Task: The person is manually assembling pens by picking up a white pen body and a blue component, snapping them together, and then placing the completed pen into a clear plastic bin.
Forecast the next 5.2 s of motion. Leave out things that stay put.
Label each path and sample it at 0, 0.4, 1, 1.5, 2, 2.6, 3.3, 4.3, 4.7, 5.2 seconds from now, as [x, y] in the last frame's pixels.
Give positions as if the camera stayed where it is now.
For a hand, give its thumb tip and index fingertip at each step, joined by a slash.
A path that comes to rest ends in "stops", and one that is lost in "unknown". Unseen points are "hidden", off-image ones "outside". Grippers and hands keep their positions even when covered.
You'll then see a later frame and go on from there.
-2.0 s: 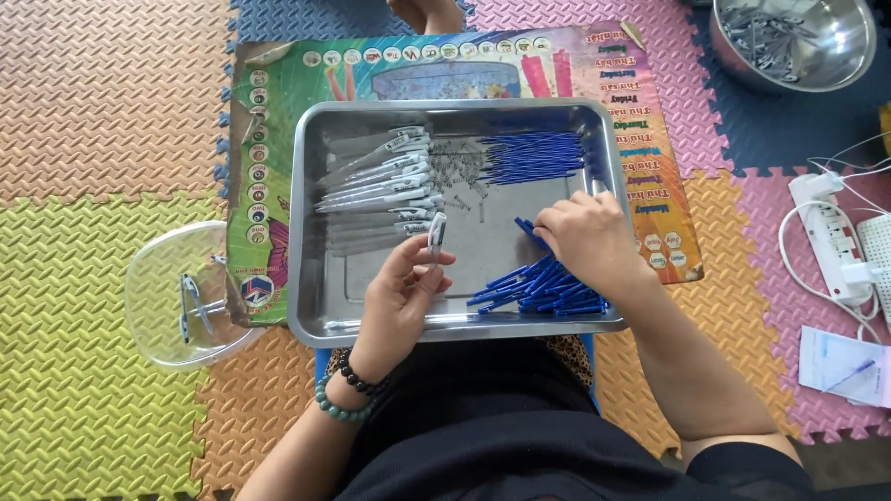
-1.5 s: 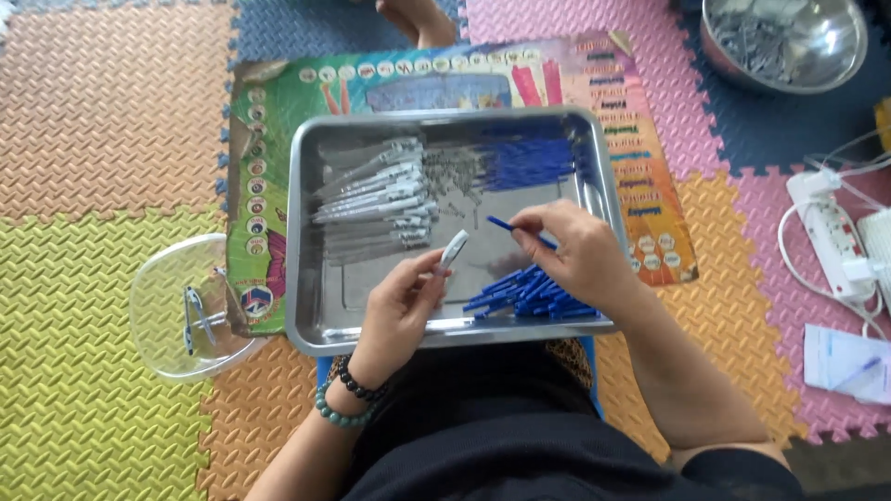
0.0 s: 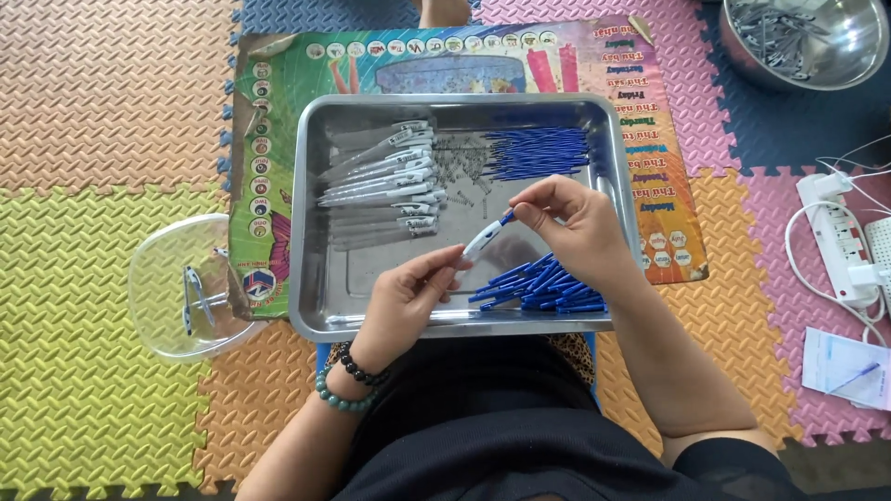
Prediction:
blue pen plunger: [508, 218] [509, 221] [517, 224] [546, 210] [546, 210] [539, 211] [534, 211] [505, 226] stops
thin blue ink refill: hidden hidden hidden [531, 173] [529, 166] [513, 211] [455, 256] [461, 264] stops
right hand: [519, 209]/[514, 205] [519, 219]/[507, 210] [529, 216]/[529, 219] [553, 169]/[552, 159] [555, 161]/[554, 159] [537, 195]/[531, 189] [543, 198]/[539, 193] [522, 213]/[511, 203] [507, 223]/[501, 215] [514, 226]/[511, 224]

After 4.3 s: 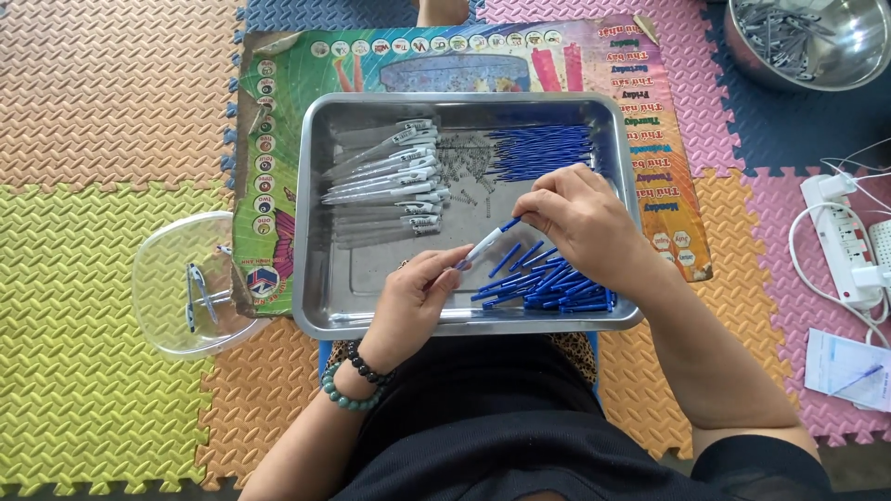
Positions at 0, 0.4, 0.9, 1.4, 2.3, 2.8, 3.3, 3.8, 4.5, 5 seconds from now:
white pen body: [469, 259] [470, 256] [472, 255] [475, 257] [476, 260] [475, 257] [182, 261] hidden hidden hidden
thin blue ink refill: [462, 264] [462, 263] [465, 261] [467, 262] [469, 264] [468, 261] [178, 268] hidden hidden hidden
white pen body: hidden hidden hidden hidden hidden [397, 232] [397, 232] [397, 227] [461, 258] [468, 260]
small metal spring: hidden hidden hidden hidden hidden [487, 205] [480, 209] [489, 217] [507, 234] [509, 236]
left hand: [456, 275]/[469, 242] [454, 272]/[470, 244] [454, 271]/[472, 247] [457, 272]/[476, 249] [460, 274]/[474, 253] [455, 270]/[472, 250] [169, 284]/[171, 262] [378, 231]/[388, 214] [449, 271]/[451, 260] [458, 276]/[459, 263]
right hand: [523, 214]/[513, 204] [509, 224]/[503, 216] [516, 227]/[513, 225] [529, 223]/[520, 214] [509, 230]/[512, 234] [514, 233]/[512, 232] [505, 215]/[483, 207] [503, 225]/[498, 217] [513, 233]/[514, 227] [515, 240]/[516, 230]

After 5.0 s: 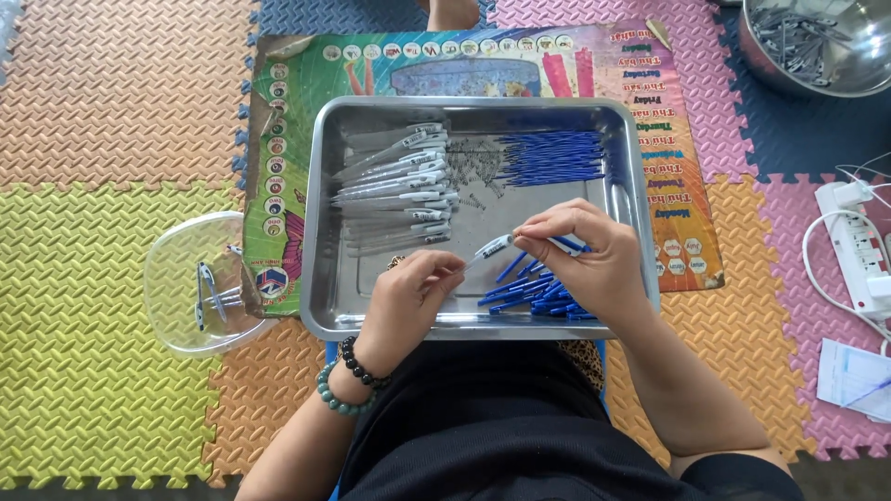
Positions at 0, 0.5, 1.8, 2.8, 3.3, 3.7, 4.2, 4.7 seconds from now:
thin blue ink refill: hidden [545, 184] [578, 195] [503, 223] [462, 256] [459, 263] [467, 265] [471, 265]
blue pen plunger: [567, 244] [567, 244] [567, 244] [567, 244] [544, 208] [522, 230] [520, 234] [521, 243]
left hand: [462, 275]/[463, 262] [460, 277]/[460, 250] [458, 267]/[461, 244] [460, 269]/[465, 245] [462, 270]/[465, 246] [462, 272]/[468, 250] [464, 273]/[472, 254] [463, 276]/[472, 257]
right hand: [518, 240]/[520, 230] [573, 182]/[576, 178] [606, 194]/[609, 190] [537, 207]/[514, 184] [548, 217]/[546, 211] [538, 229]/[527, 220] [529, 229]/[521, 221] [527, 242]/[526, 235]

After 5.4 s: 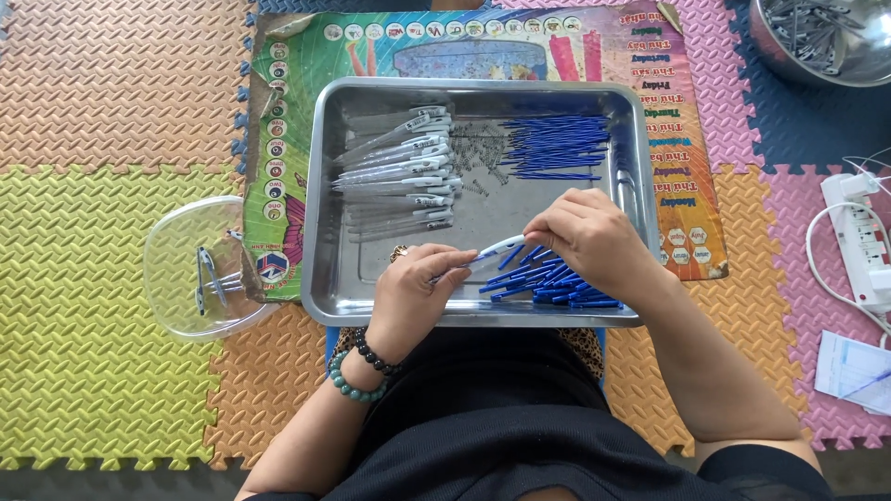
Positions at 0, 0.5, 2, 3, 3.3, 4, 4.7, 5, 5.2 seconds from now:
white pen body: [483, 253] [481, 255] [482, 258] [262, 275] [197, 280] stops
white pen body: hidden hidden [405, 226] [405, 226] [406, 227] [423, 223] [455, 238] stops
small metal spring: hidden hidden hidden hidden hidden [488, 186] [497, 208] [495, 212] [490, 215]
left hand: [468, 270]/[476, 253] [467, 270]/[476, 255] [470, 271]/[477, 261] [193, 235]/[176, 214] [385, 224]/[397, 214] [409, 238]/[413, 224] [439, 254]/[445, 240] stops
right hand: [526, 234]/[528, 229] [525, 225]/[528, 240] [525, 216]/[540, 257] [565, 174]/[565, 163] [557, 188]/[558, 178] [489, 186]/[495, 177] [503, 203]/[500, 195] [501, 205]/[494, 199] [498, 212]/[489, 204]

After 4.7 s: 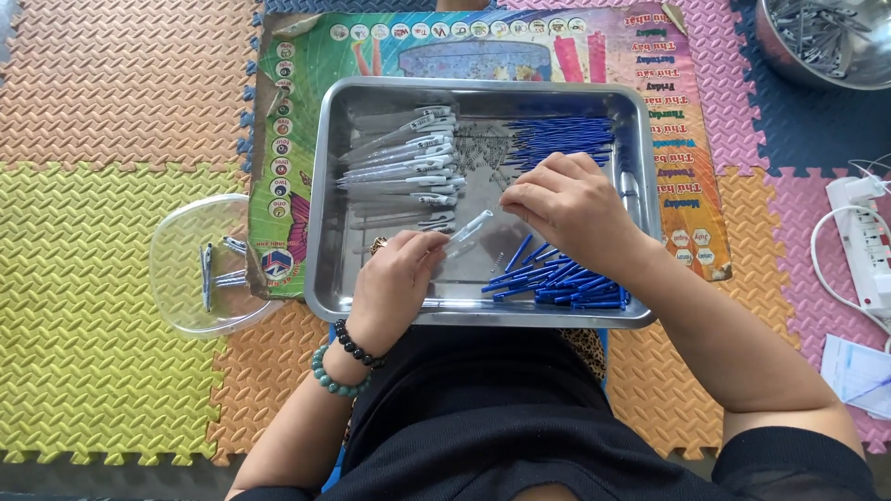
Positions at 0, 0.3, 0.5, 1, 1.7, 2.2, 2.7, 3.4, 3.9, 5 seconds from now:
thin blue ink refill: hidden hidden hidden [547, 185] [555, 190] [527, 204] [527, 205] [451, 239] [454, 244] [459, 252]
blue pen plunger: hidden hidden hidden hidden hidden hidden [516, 252] [516, 254] [523, 207] [518, 223]
left hand: [442, 253]/[448, 239] [442, 253]/[448, 239] [445, 254]/[451, 238] [443, 250]/[455, 227] [444, 250]/[454, 228] [442, 247]/[454, 229] [445, 250]/[457, 231] [444, 248]/[456, 224] [448, 253]/[459, 229] [452, 259]/[468, 241]
right hand: [506, 202]/[503, 195] [504, 205]/[497, 198] [501, 211]/[492, 203] [570, 185]/[576, 180] [572, 195]/[574, 188] [559, 205]/[552, 194] [557, 200]/[548, 189] [517, 240]/[520, 237] [537, 210]/[526, 201] [533, 222]/[525, 212]

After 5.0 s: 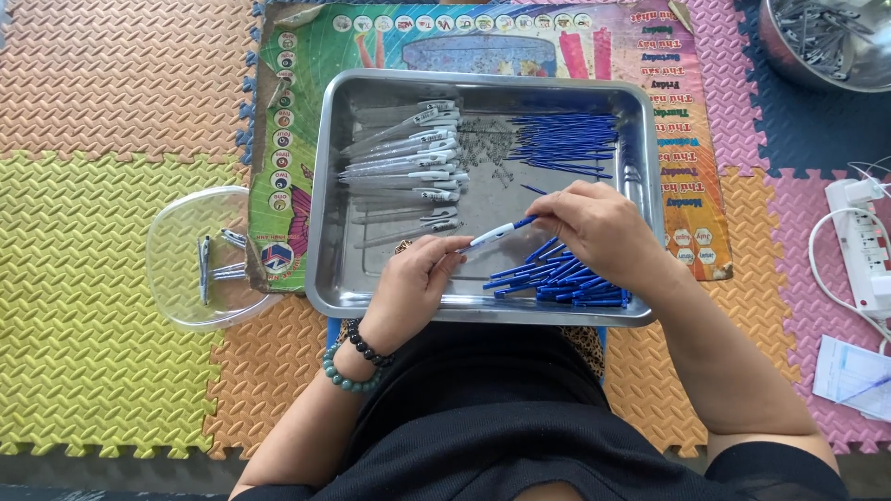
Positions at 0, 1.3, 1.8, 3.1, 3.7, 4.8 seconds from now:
white pen body: [476, 244] [476, 250] [477, 251] [209, 272] stops
white pen body: hidden [412, 234] [412, 234] [408, 240] [460, 237] [456, 236]
small metal spring: hidden hidden hidden [483, 235] [506, 216] hidden
left hand: [456, 256]/[472, 238] [461, 260]/[474, 246] [463, 261]/[478, 245] [394, 251]/[401, 231] [444, 255]/[454, 236] [452, 262]/[452, 241]
right hand: [538, 220]/[530, 210] [519, 227]/[525, 247] [522, 218]/[532, 262] [484, 235]/[493, 232] [516, 219]/[508, 211] [560, 204]/[561, 199]

